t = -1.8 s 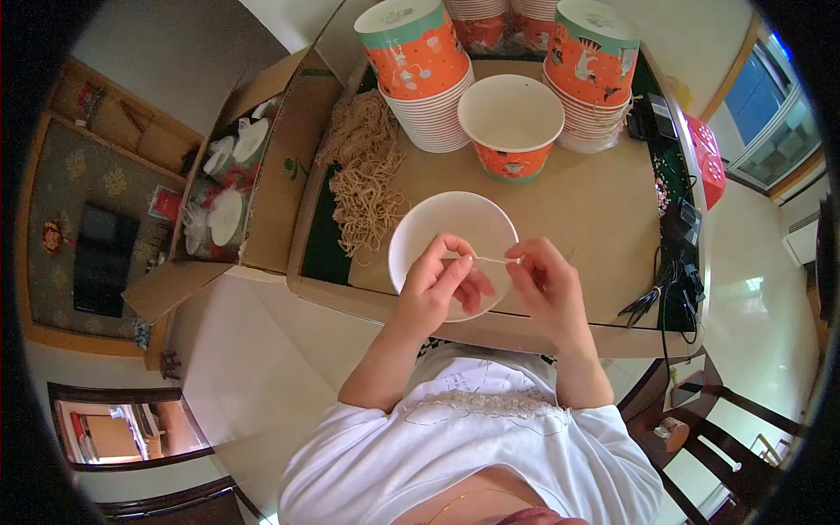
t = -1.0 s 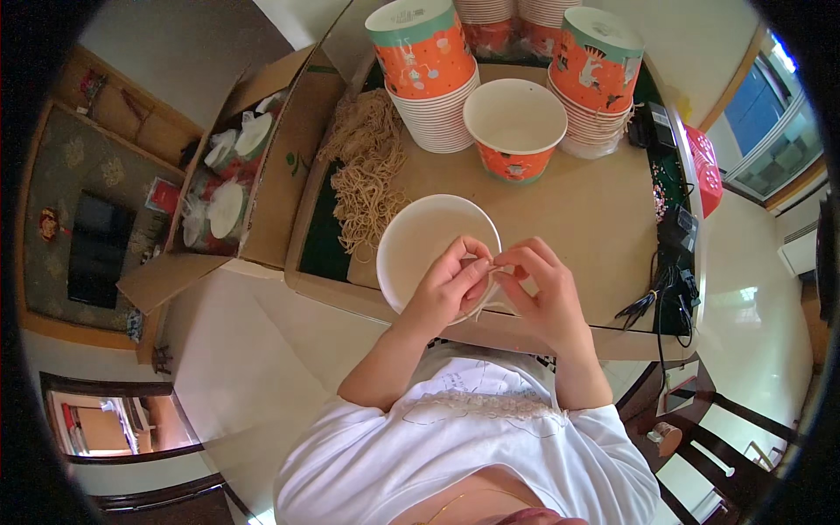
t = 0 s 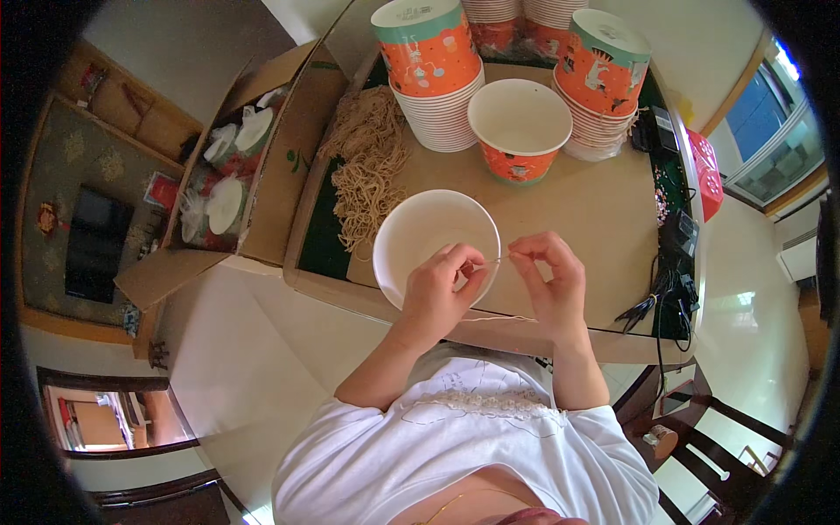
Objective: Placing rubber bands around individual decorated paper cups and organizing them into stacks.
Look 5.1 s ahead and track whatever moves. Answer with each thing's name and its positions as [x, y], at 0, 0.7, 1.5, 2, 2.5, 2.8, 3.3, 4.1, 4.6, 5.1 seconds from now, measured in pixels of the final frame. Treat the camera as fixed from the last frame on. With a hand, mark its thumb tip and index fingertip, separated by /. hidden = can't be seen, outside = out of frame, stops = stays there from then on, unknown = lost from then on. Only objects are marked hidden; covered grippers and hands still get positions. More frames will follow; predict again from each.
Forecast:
piece of tan twine: [500, 259] [485, 245] [486, 238] [482, 251] stops
left hand: [483, 271]/[475, 268] [478, 262]/[477, 262] [478, 252]/[479, 250] [473, 239]/[479, 248] [475, 239]/[481, 249] [475, 250]/[482, 254] [471, 250]/[479, 254] [472, 254]/[478, 254] stops
right hand: [513, 256]/[518, 251] [491, 246]/[495, 238] [491, 238]/[492, 230] [493, 248]/[499, 243] [486, 254]/[493, 246] [489, 258]/[487, 244] [490, 258]/[489, 248] [492, 257]/[493, 246] [488, 259]/[494, 252] [491, 257]/[491, 244]

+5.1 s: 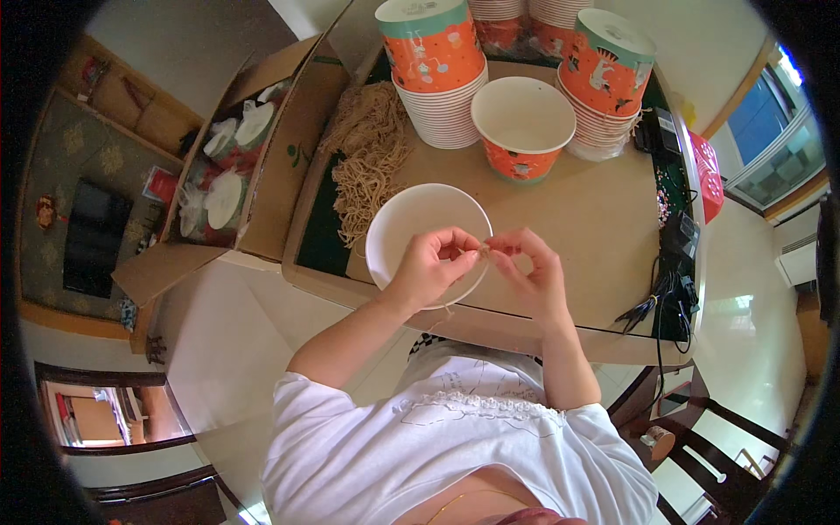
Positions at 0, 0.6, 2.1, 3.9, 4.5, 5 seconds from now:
piece of tan twine: [483, 249] [481, 250] [500, 242] [483, 239] [482, 242] [488, 243]
left hand: [476, 256]/[478, 254] [473, 248]/[470, 248] [470, 260]/[465, 255] [474, 226]/[461, 237] [474, 240]/[475, 259] [486, 253]/[485, 247]
right hand: [493, 256]/[493, 243] [487, 261]/[490, 257] [517, 232]/[518, 229] [488, 259]/[492, 252] [493, 250]/[494, 243] [498, 244]/[495, 235]

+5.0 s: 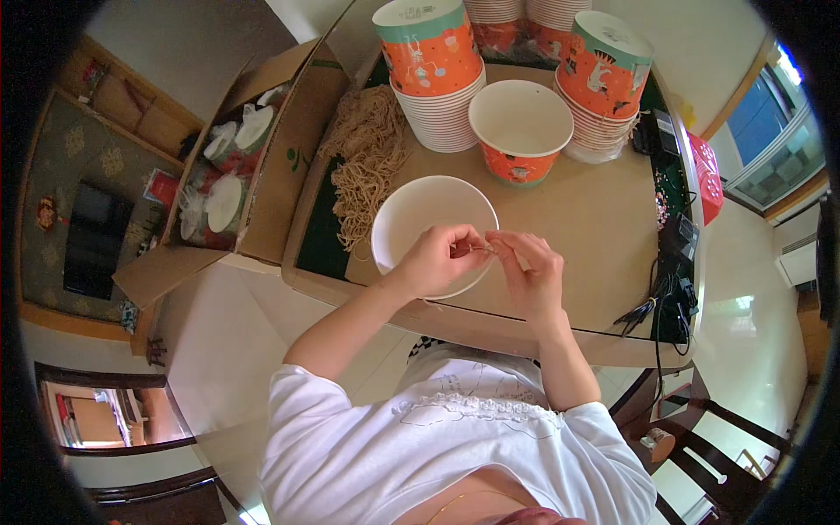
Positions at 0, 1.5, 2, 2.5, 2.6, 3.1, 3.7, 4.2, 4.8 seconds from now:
left hand: [483, 256]/[483, 250] [474, 259]/[468, 262] [479, 255]/[471, 256] [473, 260]/[473, 257] [469, 260]/[470, 258] [467, 264]/[466, 263] [471, 263]/[469, 258] [460, 241]/[455, 240] [479, 248]/[477, 243]

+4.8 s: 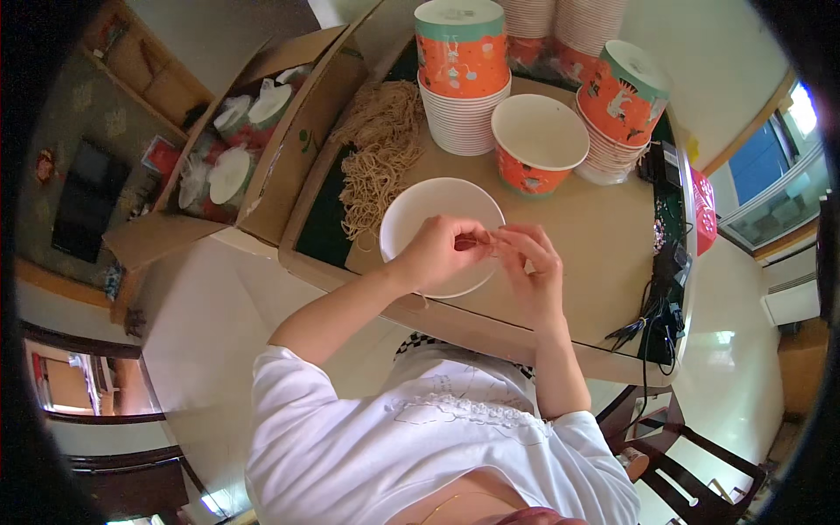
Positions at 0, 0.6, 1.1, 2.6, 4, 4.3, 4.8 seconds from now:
left hand: [490, 250]/[488, 246] [481, 252]/[476, 250] [481, 260]/[480, 258] [479, 231]/[485, 240] [482, 242]/[485, 241] [484, 242]/[485, 241] [487, 250]/[484, 247]
right hand: [503, 247]/[497, 236] [501, 242]/[500, 237] [507, 231]/[508, 230] [492, 248]/[495, 239] [489, 253]/[495, 246] [494, 255]/[499, 246] [508, 260]/[511, 252]

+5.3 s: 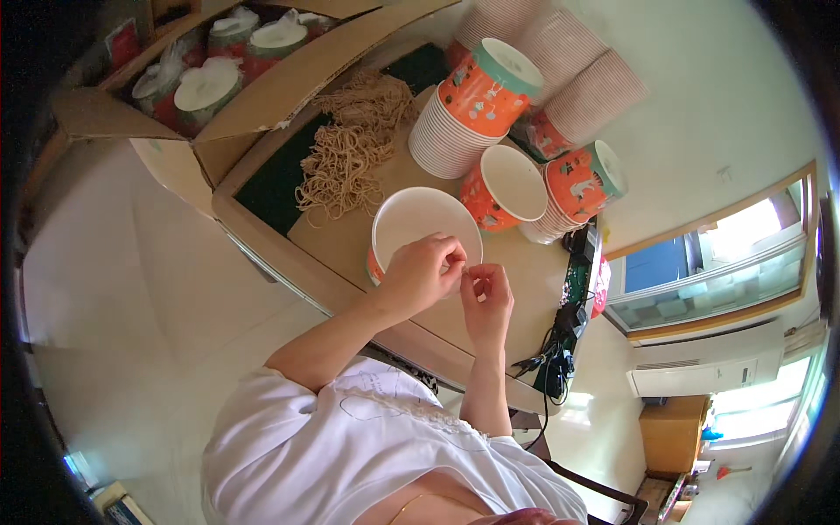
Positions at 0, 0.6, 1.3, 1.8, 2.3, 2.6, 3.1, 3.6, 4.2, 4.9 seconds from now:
orange and teal paper cup with white interior: [425, 243] [436, 248] [437, 246] [432, 247] [436, 243] [439, 241] [439, 246] [442, 249] [439, 235] [442, 271]
piece of tan twine: [465, 269] [467, 266] [465, 269] [463, 269] [469, 272] [478, 274] [459, 268] [475, 284] [489, 301] [471, 285]
left hand: [461, 266]/[456, 261] [462, 269]/[458, 265] [461, 263]/[454, 260] [463, 265]/[457, 262] [459, 277]/[454, 272] [481, 258]/[477, 262] [474, 243]/[481, 233] [454, 310]/[453, 297] [411, 289]/[421, 283] [400, 233]/[399, 237]
right hand: [466, 275]/[471, 272] [466, 274]/[466, 270] [467, 281]/[468, 281] [464, 278]/[466, 274] [473, 280]/[477, 277] [468, 292]/[473, 289] [439, 304]/[443, 299] [486, 294]/[483, 293] [578, 318]/[574, 312] [575, 312]/[572, 307]

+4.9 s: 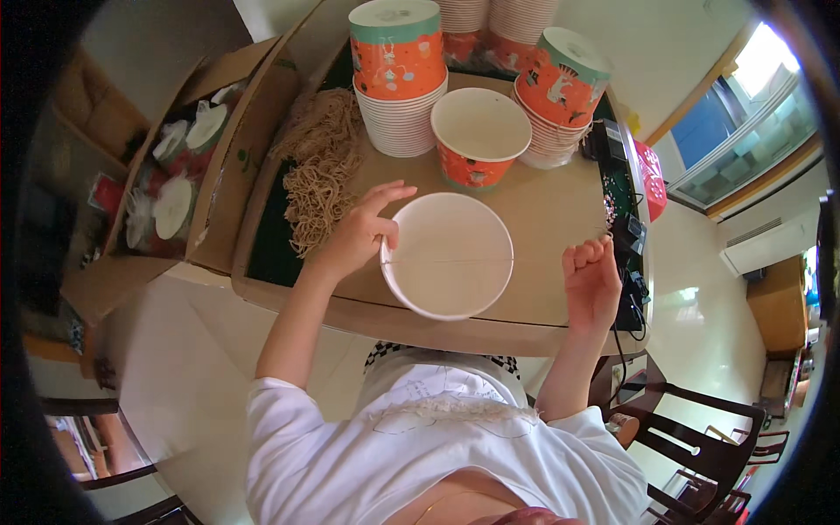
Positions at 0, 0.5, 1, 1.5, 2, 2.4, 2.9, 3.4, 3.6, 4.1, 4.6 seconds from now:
orange and teal paper cup with white interior: [446, 256] [459, 239] [413, 242] [431, 244] [414, 236] [416, 240] [421, 236] [425, 236] [428, 237] stops
piece of tan twine: [479, 259] [507, 254] [474, 251] [429, 275] [434, 272] [468, 260] [446, 271] stops
left hand: [388, 239]/[385, 245] [478, 298]/[491, 284] [459, 283]/[465, 247] [409, 284]/[415, 257] [437, 280]/[436, 262] [440, 275]/[436, 263] [439, 278]/[437, 263] [442, 281]/[439, 266] [444, 281]/[438, 268] [444, 278]/[443, 263] [445, 281]/[446, 269]
right hand: [610, 241]/[604, 237] [554, 224]/[547, 227] [486, 254]/[476, 260] [445, 281]/[443, 276] [452, 267]/[447, 268] [518, 240]/[508, 242] [459, 276]/[456, 272] [465, 275]/[463, 266] [462, 279]/[461, 272] stops

